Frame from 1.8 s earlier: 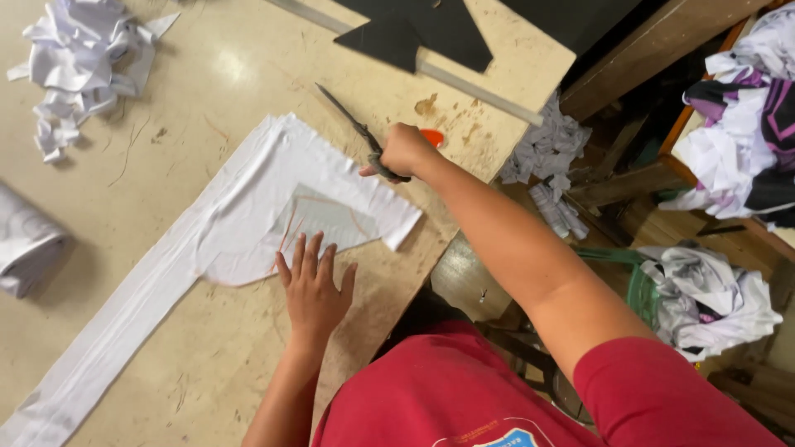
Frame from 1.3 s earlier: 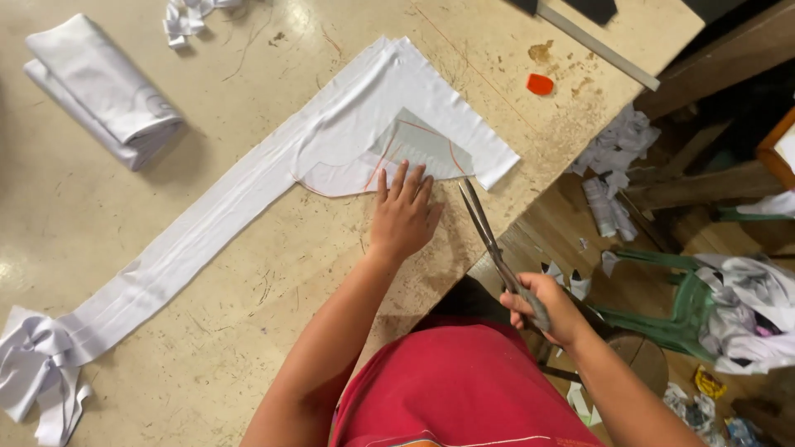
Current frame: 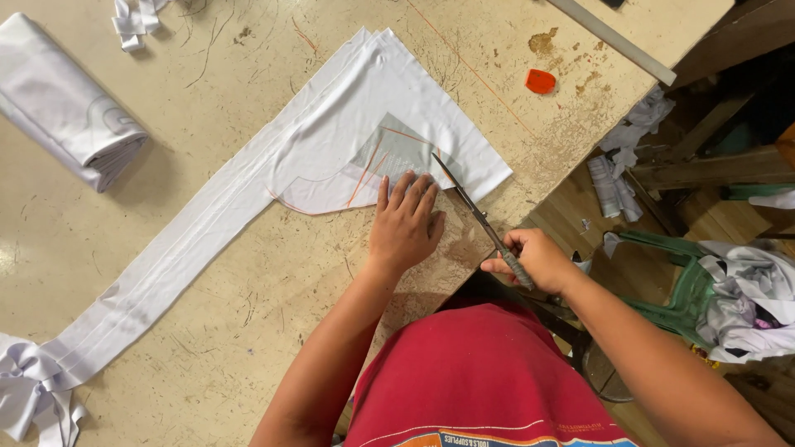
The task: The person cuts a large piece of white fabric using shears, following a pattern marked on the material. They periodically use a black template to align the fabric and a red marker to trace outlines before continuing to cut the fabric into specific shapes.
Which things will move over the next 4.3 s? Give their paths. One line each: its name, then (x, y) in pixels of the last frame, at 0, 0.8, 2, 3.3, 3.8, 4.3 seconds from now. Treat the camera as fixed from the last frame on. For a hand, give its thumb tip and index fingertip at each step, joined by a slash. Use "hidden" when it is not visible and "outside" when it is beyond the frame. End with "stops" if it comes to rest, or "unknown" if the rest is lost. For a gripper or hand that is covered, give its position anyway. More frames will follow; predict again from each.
large black shears: (482, 221) (455, 228) (471, 211) (440, 143) (439, 142) (390, 110)
left hand: (443, 213)/(437, 184) (438, 211)/(435, 185) (427, 217)/(432, 187) (439, 223)/(439, 186) (453, 206)/(430, 181) (472, 200)/(431, 182)
right hand: (485, 269)/(502, 262) (440, 274)/(459, 276) (496, 238)/(508, 235) (473, 189)/(488, 173) (487, 154)/(493, 143) (475, 52)/(455, 41)

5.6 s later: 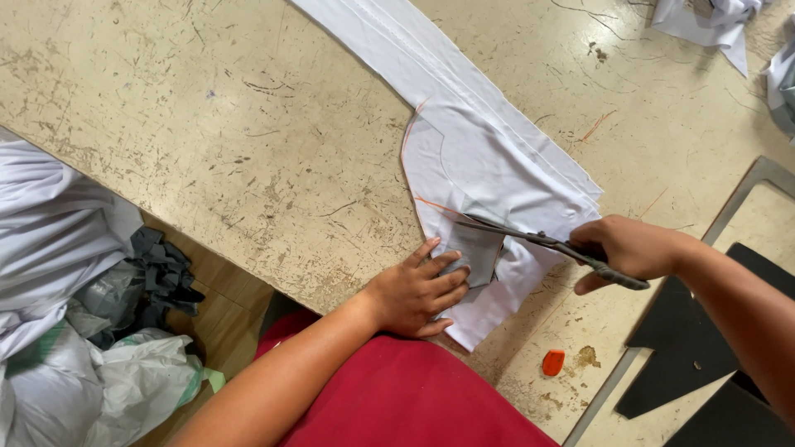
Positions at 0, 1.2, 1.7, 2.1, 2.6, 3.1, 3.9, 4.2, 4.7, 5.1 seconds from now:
large black shears: (547, 242) (499, 227) (632, 162) (649, 186) (653, 198) (653, 198) (644, 184) (621, 216) (352, 223) (353, 182)
left hand: (449, 323)/(464, 288) (452, 321)/(468, 286) (454, 333)/(466, 293) (456, 337)/(471, 296) (446, 351)/(461, 319) (333, 216)/(331, 173) (335, 211)/(338, 168) (334, 207)/(336, 167) (346, 105)/(373, 65) (348, 107)/(382, 64)
right hand: (575, 296)/(595, 266) (520, 275)/(543, 254) (600, 223)/(627, 224) (648, 241)/(662, 229) (501, 340)/(513, 335) (598, 282)/(620, 266) (643, 242)/(646, 217) (595, 233)/(599, 248) (349, 258)/(347, 263) (346, 195)/(338, 213)

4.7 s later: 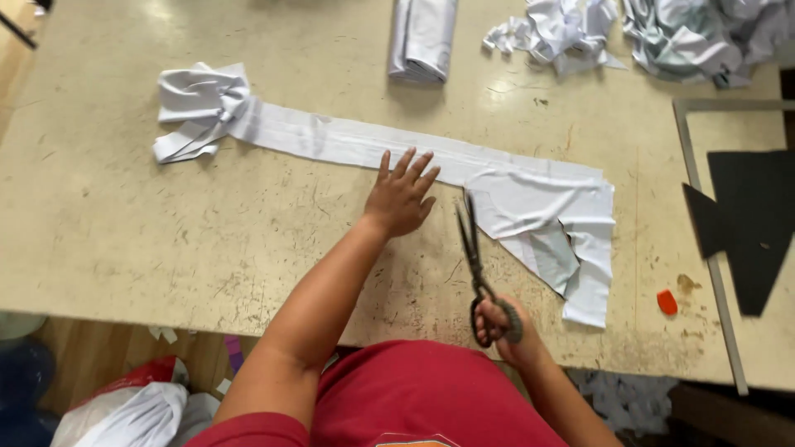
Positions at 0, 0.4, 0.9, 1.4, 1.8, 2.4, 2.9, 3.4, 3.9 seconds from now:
large black shears: (476, 271) (468, 239) (463, 200) (466, 181) (458, 262) (405, 242) (320, 226) (325, 227) (301, 229)
long white fabric strip: (323, 138) (323, 138) (323, 138) (323, 138) (303, 184) (298, 204) (293, 217) (292, 222) (286, 216)
left hand: (431, 203)/(436, 173) (434, 203)/(439, 171) (434, 203)/(437, 170) (433, 202)/(435, 170) (374, 293)/(379, 292) (280, 281)/(289, 273) (247, 293)/(256, 297) (246, 296)/(251, 302) (236, 294)/(241, 305)
right hand: (483, 300)/(480, 308) (464, 253)/(460, 272) (442, 228)/(456, 241) (455, 199)/(462, 216) (446, 294)/(458, 309) (419, 282)/(440, 274) (354, 260)/(372, 236) (364, 265)/(381, 241) (337, 265)/(357, 241)

